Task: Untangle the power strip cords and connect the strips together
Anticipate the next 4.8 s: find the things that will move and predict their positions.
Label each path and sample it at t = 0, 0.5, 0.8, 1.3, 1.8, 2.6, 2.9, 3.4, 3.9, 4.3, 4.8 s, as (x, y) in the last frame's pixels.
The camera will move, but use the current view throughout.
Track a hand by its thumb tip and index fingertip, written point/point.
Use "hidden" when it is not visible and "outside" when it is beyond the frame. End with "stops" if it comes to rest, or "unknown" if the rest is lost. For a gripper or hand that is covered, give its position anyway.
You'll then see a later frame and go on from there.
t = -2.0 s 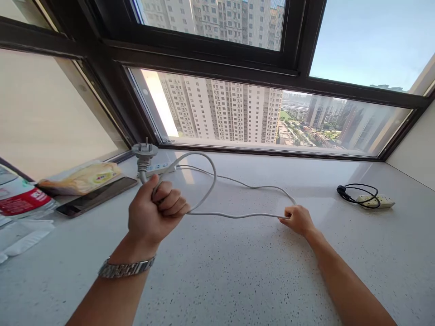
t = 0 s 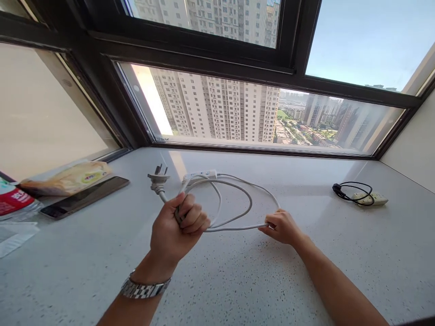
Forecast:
white power strip with grey cord: (200, 178) (287, 186) (291, 194) (292, 198) (290, 198) (302, 219) (297, 215) (273, 249) (269, 255) (257, 296) (244, 270)
left hand: (184, 191)/(172, 217) (90, 219)/(95, 249) (233, 209)/(222, 233) (242, 200)/(245, 215) (229, 201)/(225, 214) (180, 190)/(187, 210) (220, 203)/(219, 218) (268, 228)/(258, 227) (279, 256)/(276, 241) (251, 296)/(274, 314) (251, 243)/(270, 252)
right hand: (260, 227)/(272, 230) (267, 220)/(281, 226) (274, 217)/(272, 229) (244, 254)/(257, 255) (254, 244)/(267, 240) (282, 214)/(286, 210) (282, 212)/(291, 209) (274, 215)/(276, 218) (271, 232)/(268, 227) (297, 213)/(278, 196) (285, 211)/(266, 211)

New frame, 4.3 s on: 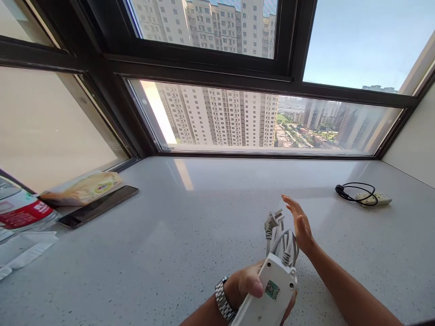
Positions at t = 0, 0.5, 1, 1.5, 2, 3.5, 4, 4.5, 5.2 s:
white power strip with grey cord: (266, 295) (251, 272) (252, 239) (260, 238) (262, 241) (271, 243) (301, 248) (292, 223) (295, 207)
left hand: (261, 294)/(284, 314) (258, 244)/(276, 253) (258, 219)/(261, 215) (264, 216)/(256, 202) (268, 225)/(264, 212) (274, 227)/(261, 210) (288, 261)/(287, 223) (275, 231)/(279, 213) (267, 224)/(271, 219)
right hand: (301, 214)/(282, 198) (290, 212)/(271, 213) (278, 215)/(276, 209) (272, 220)/(273, 212) (271, 221)/(273, 211) (271, 217)/(275, 214) (288, 230)/(281, 221) (278, 259)/(274, 231) (283, 230)/(274, 212)

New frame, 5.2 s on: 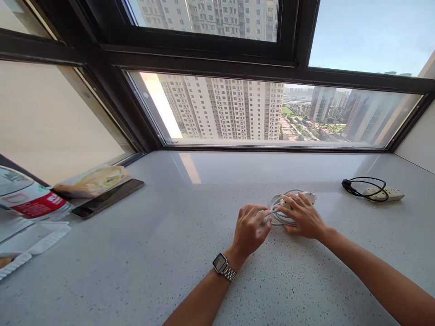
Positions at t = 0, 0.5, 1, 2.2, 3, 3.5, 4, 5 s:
white power strip with grey cord: (298, 202) (332, 166) (333, 162) stops
left hand: (269, 219)/(273, 214) (272, 220)/(274, 218) (274, 221)/(276, 219) (272, 219)/(273, 221) (274, 220)/(275, 224) (275, 220)/(276, 224) (275, 220)/(276, 225) (288, 247)/(278, 206)
right hand: (286, 224)/(277, 207) (332, 183)/(337, 173) (329, 188)/(332, 178) (351, 193)/(355, 195) (346, 168)/(347, 176) (395, 148)/(397, 148) (339, 176)/(344, 177) unknown

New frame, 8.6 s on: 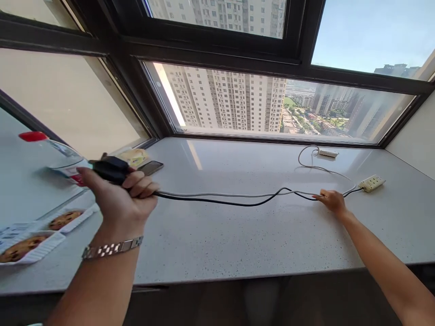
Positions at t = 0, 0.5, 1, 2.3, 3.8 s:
cream power strip with black cord: (372, 183) (381, 181) (381, 178) (361, 196) (374, 195)
left hand: (60, 173)/(124, 175) (233, 182)/(231, 183) (228, 177)/(235, 184) (263, 188)/(259, 201) (237, 182)/(238, 184)
right hand: (313, 195)/(323, 201) (325, 189)/(330, 183) (275, 191)/(281, 197) (282, 181)/(278, 188) (305, 204)/(306, 207)

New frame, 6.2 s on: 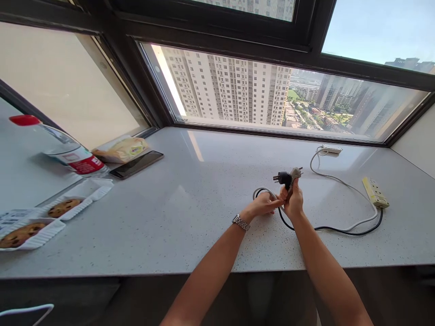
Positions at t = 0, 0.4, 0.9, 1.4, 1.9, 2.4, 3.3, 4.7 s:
white power strip with grey cord: (331, 151) (331, 151) (329, 151) (328, 151) (329, 150) (329, 149) (330, 149) (340, 150)
cream power strip with black cord: (375, 193) (374, 192) (373, 192) (369, 191) (369, 190) (367, 189) (366, 189) (374, 197)
left hand: (286, 202)/(278, 212) (267, 191)/(266, 184) (263, 177)/(259, 191) (269, 191)/(272, 197) (274, 191)/(277, 191) (273, 183)/(272, 179) (258, 177)/(255, 180) (283, 196)/(268, 182)
right hand: (297, 178)/(288, 192) (299, 177)/(291, 188) (274, 193)/(276, 203) (267, 190)/(269, 196) (281, 185)/(266, 187) (259, 203)/(275, 174) (273, 198)/(277, 181) (255, 194)/(267, 177)

